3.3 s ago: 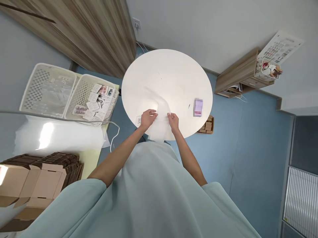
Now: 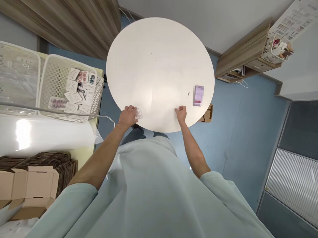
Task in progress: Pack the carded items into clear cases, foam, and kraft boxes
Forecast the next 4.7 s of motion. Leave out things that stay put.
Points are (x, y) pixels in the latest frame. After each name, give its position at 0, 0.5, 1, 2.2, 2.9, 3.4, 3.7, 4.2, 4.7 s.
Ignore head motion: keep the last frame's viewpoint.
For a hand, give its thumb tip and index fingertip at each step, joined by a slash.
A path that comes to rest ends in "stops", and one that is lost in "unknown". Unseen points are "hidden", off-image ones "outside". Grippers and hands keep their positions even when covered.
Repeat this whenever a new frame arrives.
white foam sheet: (166, 99) (167, 102) (166, 102) (158, 104) (158, 100) (157, 98) (156, 100) (155, 102) (155, 102)
clear case with carded item: (138, 114) (161, 116) (160, 116) (157, 118) hidden hidden hidden hidden hidden
left hand: (136, 119)/(138, 110) (158, 120)/(162, 111) (158, 121)/(162, 110) (153, 116)/(152, 118) (159, 123)/(162, 115) (155, 125)/(160, 116) (156, 122)/(158, 115) (154, 117)/(148, 108) (152, 114)/(151, 103)
right hand: (176, 109)/(179, 107) (174, 121)/(178, 119) (168, 120)/(168, 122) (162, 116)/(164, 115) (161, 115)/(163, 116) (166, 120)/(162, 114) (164, 121)/(160, 115) (160, 111)/(161, 111) (158, 110)/(159, 104)

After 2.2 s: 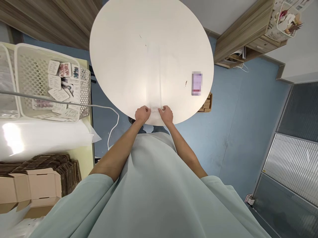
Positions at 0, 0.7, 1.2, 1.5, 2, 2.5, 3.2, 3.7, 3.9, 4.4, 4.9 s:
white foam sheet: (154, 96) (153, 91) (152, 90) (151, 91) (150, 94) (150, 94) (151, 100) (149, 93) (149, 91) (151, 98) (151, 102)
left hand: (149, 110)/(149, 111) (157, 116)/(159, 108) (153, 118)/(158, 109) (153, 116)/(155, 108) (151, 110)/(144, 101) (148, 107)/(146, 96) (152, 115)/(150, 106) (150, 103)/(147, 106) (150, 102)/(145, 96) (151, 112)/(151, 102) (152, 113)/(150, 107)
right hand: (159, 108)/(161, 108) (158, 107)/(160, 108) (164, 113)/(159, 106) (161, 114)/(157, 108) (156, 104)/(158, 103) (155, 102)/(155, 96) (155, 115)/(154, 107) (156, 102)/(157, 102) (156, 101)/(155, 95) (155, 112)/(151, 104) (155, 113)/(154, 108)

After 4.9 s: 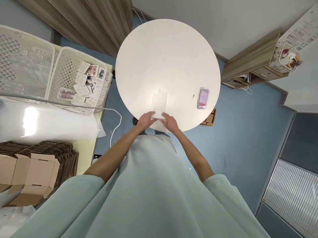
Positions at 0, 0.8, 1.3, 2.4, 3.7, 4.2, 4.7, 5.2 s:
white foam sheet: (159, 108) (160, 101) (159, 115) (153, 107) (136, 106) stops
kraft cardboard box: (29, 176) (29, 176) (29, 176) (29, 176) (29, 176) (29, 176) (45, 173) (51, 165)
left hand: (158, 118)/(156, 113) (157, 110)/(158, 103) (154, 124)/(156, 117) (152, 111)/(148, 110) (122, 128)/(124, 122) (100, 150)/(100, 142) (65, 161)/(61, 154) (56, 164)/(63, 157)
right hand: (160, 119)/(160, 114) (160, 112)/(159, 105) (157, 124)/(157, 117) (158, 112)/(157, 109) (138, 129)/(139, 127) (122, 145)/(124, 143) (89, 160)/(94, 155) (64, 171)/(67, 168)

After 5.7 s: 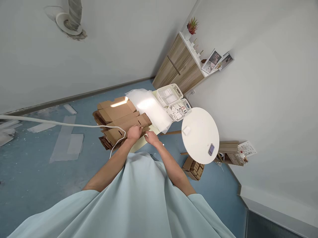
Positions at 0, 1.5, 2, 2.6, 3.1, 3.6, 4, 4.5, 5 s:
kraft cardboard box: (129, 126) (187, 133) (204, 138) (194, 138) stops
left hand: (142, 127)/(141, 129) (188, 140)/(196, 140) (200, 150)/(206, 151) (189, 146)/(191, 145) (186, 143)/(187, 144) (189, 142)/(189, 143) (189, 143)/(190, 143) (190, 141)/(190, 138) (190, 140)/(191, 139)
right hand: (145, 136)/(144, 134) (200, 136)/(198, 139) (212, 149)/(209, 150) (199, 149)/(197, 150) (203, 149)/(202, 149) (199, 141)/(198, 140) (196, 144)/(199, 139) (194, 148)/(197, 141) (194, 149)/(198, 141)

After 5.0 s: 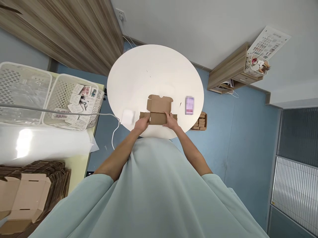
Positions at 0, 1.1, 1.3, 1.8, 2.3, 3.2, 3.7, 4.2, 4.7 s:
white foam sheet: (128, 118) (128, 118) (128, 118) (128, 118) (128, 118) (128, 118) (129, 117) (141, 115) (160, 121)
left hand: (147, 123)/(151, 119) (149, 122)/(147, 120) (149, 123)/(147, 124) (149, 123)/(147, 124) (149, 123)/(149, 124) (150, 120)/(148, 122) (132, 120)/(124, 117) (139, 115)/(140, 111) (157, 118)/(154, 112)
right hand: (163, 126)/(163, 112) (161, 128)/(162, 113) (160, 129)/(161, 114) (173, 125)/(173, 125) (165, 125)/(166, 127) (169, 124)/(169, 125) (159, 123)/(160, 125) (156, 121)/(161, 118) (165, 120)/(167, 121)

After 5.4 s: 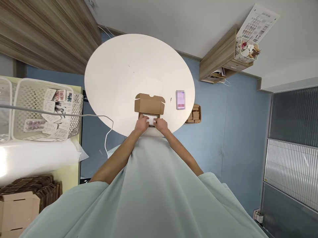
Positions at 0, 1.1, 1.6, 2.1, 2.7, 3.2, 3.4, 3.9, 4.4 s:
white foam sheet: (151, 121) (151, 114) hidden hidden hidden hidden hidden hidden hidden
kraft cardboard box: (150, 109) (151, 108) (151, 112) (150, 112) (150, 117) (150, 118) (151, 118) (152, 117) (155, 118)
left hand: (148, 123)/(150, 120) (143, 105)/(136, 94) (143, 116)/(140, 104) (138, 119)/(140, 111) (140, 126)/(143, 124) (140, 126)/(142, 122) (140, 125)/(141, 121) (142, 121)/(141, 117) (146, 119)/(145, 119)
right hand: (154, 123)/(153, 123) (161, 102)/(162, 97) (160, 117)/(160, 108) (161, 122)/(162, 115) (159, 127)/(157, 125) (160, 126)/(158, 124) (160, 126)/(159, 123) (161, 123)/(161, 121) (166, 118)/(165, 119)

